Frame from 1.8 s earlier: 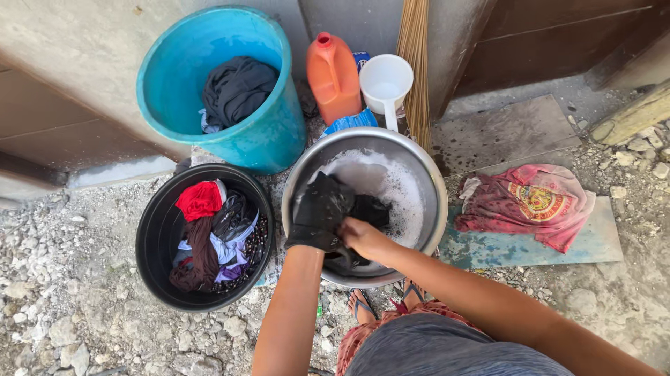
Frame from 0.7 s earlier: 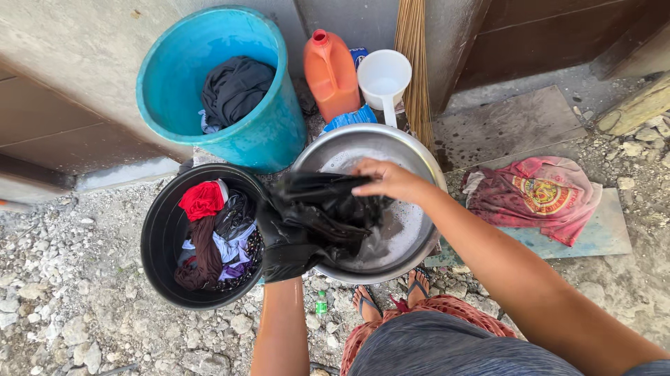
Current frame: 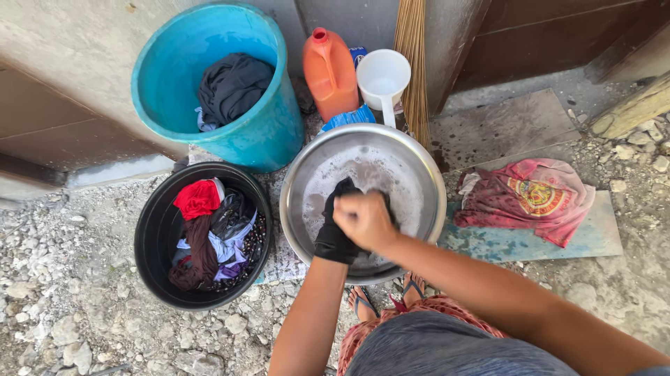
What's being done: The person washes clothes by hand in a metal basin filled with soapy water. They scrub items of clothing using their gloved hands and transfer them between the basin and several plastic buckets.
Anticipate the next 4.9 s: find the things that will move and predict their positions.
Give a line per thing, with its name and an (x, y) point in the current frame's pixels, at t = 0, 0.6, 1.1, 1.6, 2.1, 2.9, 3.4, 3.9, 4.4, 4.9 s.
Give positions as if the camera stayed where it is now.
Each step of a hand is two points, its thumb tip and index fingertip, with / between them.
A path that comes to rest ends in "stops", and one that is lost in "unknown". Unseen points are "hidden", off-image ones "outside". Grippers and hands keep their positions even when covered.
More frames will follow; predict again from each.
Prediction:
black garment: (343, 221) (334, 220) (338, 207) (342, 209) (356, 225) (312, 210) (346, 219) (335, 209) (328, 198) (342, 204)
left hand: (344, 179)/(361, 171) (327, 186)/(343, 174) (329, 198)/(344, 197) (328, 198)/(341, 184) (349, 188)/(364, 180) (289, 184)/(297, 182) (338, 182)/(357, 178) (329, 174)/(346, 178) (314, 164)/(332, 160) (340, 176)/(357, 172)
right hand: (339, 203)/(351, 212) (372, 208)/(365, 181) (369, 147)/(366, 147) (378, 161)/(357, 158) (339, 198)/(340, 196) (364, 197)/(370, 175) (327, 173)/(340, 177) (375, 172)/(385, 160) (362, 201)/(370, 183) (333, 216)/(318, 185)

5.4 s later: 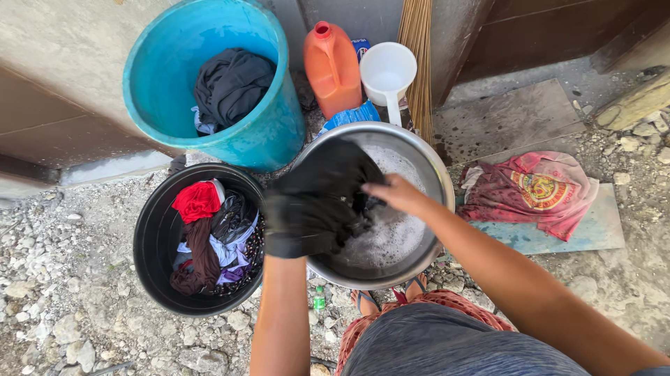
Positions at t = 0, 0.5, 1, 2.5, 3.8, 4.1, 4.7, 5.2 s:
black garment: (319, 198) (343, 215) (348, 202) (348, 209) (356, 213) (366, 222) (357, 209) (362, 181)
left hand: (278, 167)/(298, 154) (331, 174)/(351, 163) (317, 173)/(343, 174) (352, 177)/(367, 178) (376, 279)/(365, 275) (357, 281)/(344, 271) (336, 184)/(327, 162) (343, 218)/(328, 192)
right hand: (366, 189)/(366, 184) (321, 189)/(324, 192) (361, 134)/(369, 130) (354, 183)/(360, 168) (376, 263)/(373, 257) (399, 196)/(396, 191) (340, 195)/(337, 191) (401, 150)/(385, 143)

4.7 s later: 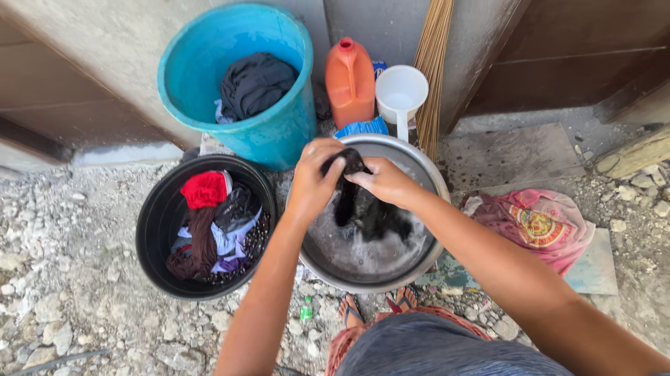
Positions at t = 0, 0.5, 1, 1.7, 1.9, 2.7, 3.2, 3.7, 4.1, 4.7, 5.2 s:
black garment: (361, 198) (368, 176) (369, 206) (353, 198) (344, 186) (350, 176) (348, 183) (284, 110) (222, 102) stops
dark brown garment: (196, 245) (196, 245) (196, 245) (196, 245) (196, 245) (196, 245) (196, 245) (196, 245) (196, 245) (221, 232) (232, 201)
left hand: (347, 167)/(341, 145) (347, 208)/(335, 183) (391, 229)/(400, 194) (320, 174)/(341, 169) (339, 162)/(339, 158) (330, 154)/(348, 149) (328, 158)/(352, 164) (240, 117)/(269, 107) (211, 175)/(218, 174) (262, 214)/(252, 214) (297, 172)/(294, 164)
right hand: (348, 180)/(346, 179) (407, 145)/(393, 139) (382, 186)/(361, 200) (366, 173)/(347, 180) (367, 165)/(342, 181) (341, 164)/(348, 154) (351, 169)/(363, 162) (386, 192)/(382, 193) (386, 216)/(382, 220) (381, 217)/(379, 221) (339, 221)/(333, 195)

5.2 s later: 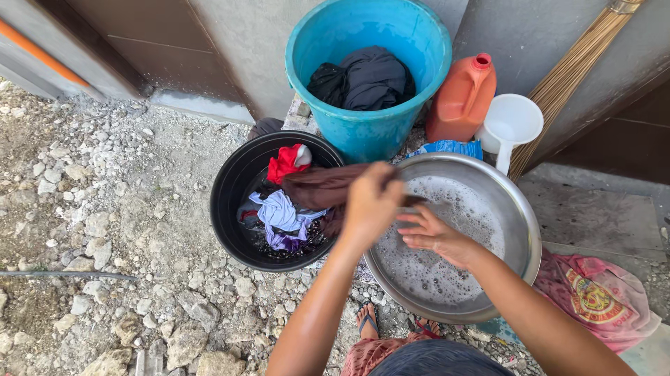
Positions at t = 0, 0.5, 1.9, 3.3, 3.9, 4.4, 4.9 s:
dark brown garment: (330, 191) (458, 225) (464, 228) (453, 239) (419, 242) (454, 220) (454, 236)
left hand: (400, 181)/(396, 172) (435, 181)/(428, 174) (403, 248)/(399, 244) (423, 231)/(431, 229) (420, 227)/(422, 212) (432, 207)/(442, 182) (433, 214)/(448, 208)
right hand: (410, 239)/(405, 210) (482, 222)/(482, 214) (489, 207)/(485, 206) (451, 215)/(445, 214) (449, 276)/(438, 270) (448, 226)/(444, 203) (434, 213)/(438, 214)

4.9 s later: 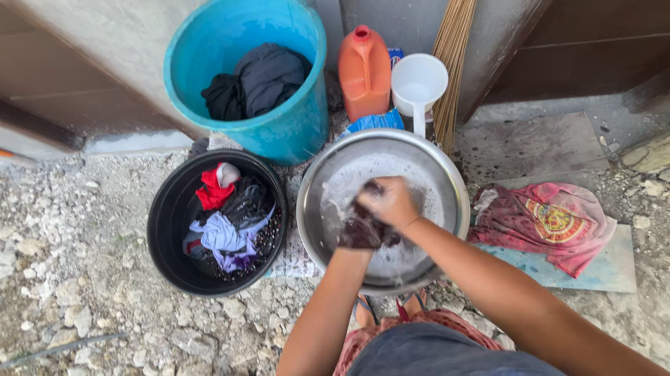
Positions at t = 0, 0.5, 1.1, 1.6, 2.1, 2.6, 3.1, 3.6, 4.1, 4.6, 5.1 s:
dark brown garment: (365, 220) (363, 199) (363, 215) (370, 216) (363, 223) (325, 197) (370, 221) (362, 203) (341, 199) (366, 191) (362, 211)
left hand: (365, 196)/(379, 185) (365, 185)/(387, 175) (326, 201)/(336, 196) (361, 198)/(371, 200) (371, 206)/(365, 193) (327, 190)/(327, 167) (375, 191)/(395, 189) (327, 188)/(353, 183) (294, 173)/(334, 167) (323, 218)/(354, 196) (367, 218)/(351, 192)
right hand: (355, 198)/(361, 197) (394, 165)/(404, 156) (369, 195)/(361, 183) (376, 176)/(386, 189) (394, 210)/(389, 193) (383, 198)/(378, 174) (370, 193)/(375, 192) (416, 147)/(421, 155) (405, 170)/(399, 163) (421, 140)/(416, 134) (370, 198)/(367, 196)

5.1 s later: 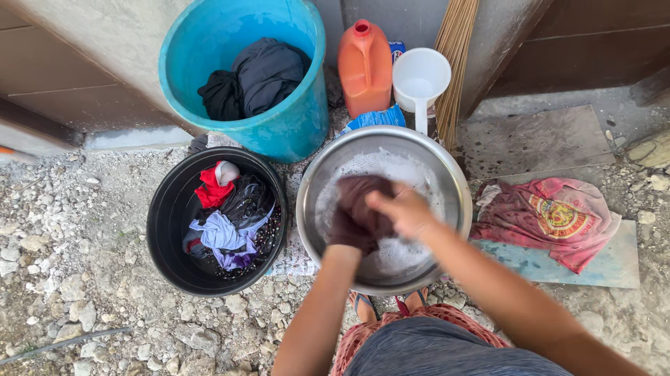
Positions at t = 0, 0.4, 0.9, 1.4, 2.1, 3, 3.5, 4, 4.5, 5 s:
dark brown garment: (361, 212) (375, 218) (356, 202) (353, 199) (385, 190) (368, 196) (375, 218) (365, 216) (360, 203) (352, 223)
left hand: (367, 219)/(350, 193) (365, 189)/(383, 182) (374, 201)/(372, 187) (307, 179)/(324, 169) (349, 198)/(348, 196) (343, 182)/(355, 178) (346, 183)/(361, 179) (370, 202)/(375, 194) (351, 200)/(359, 192) (384, 202)/(399, 200)
right hand: (369, 200)/(366, 198) (367, 185)/(373, 188) (381, 223)/(384, 193) (372, 195)/(361, 179) (418, 113)/(413, 126) (342, 214)/(337, 205) (365, 189)/(371, 189) (351, 203)/(355, 201) (355, 235)/(340, 227) (383, 212)/(376, 176)

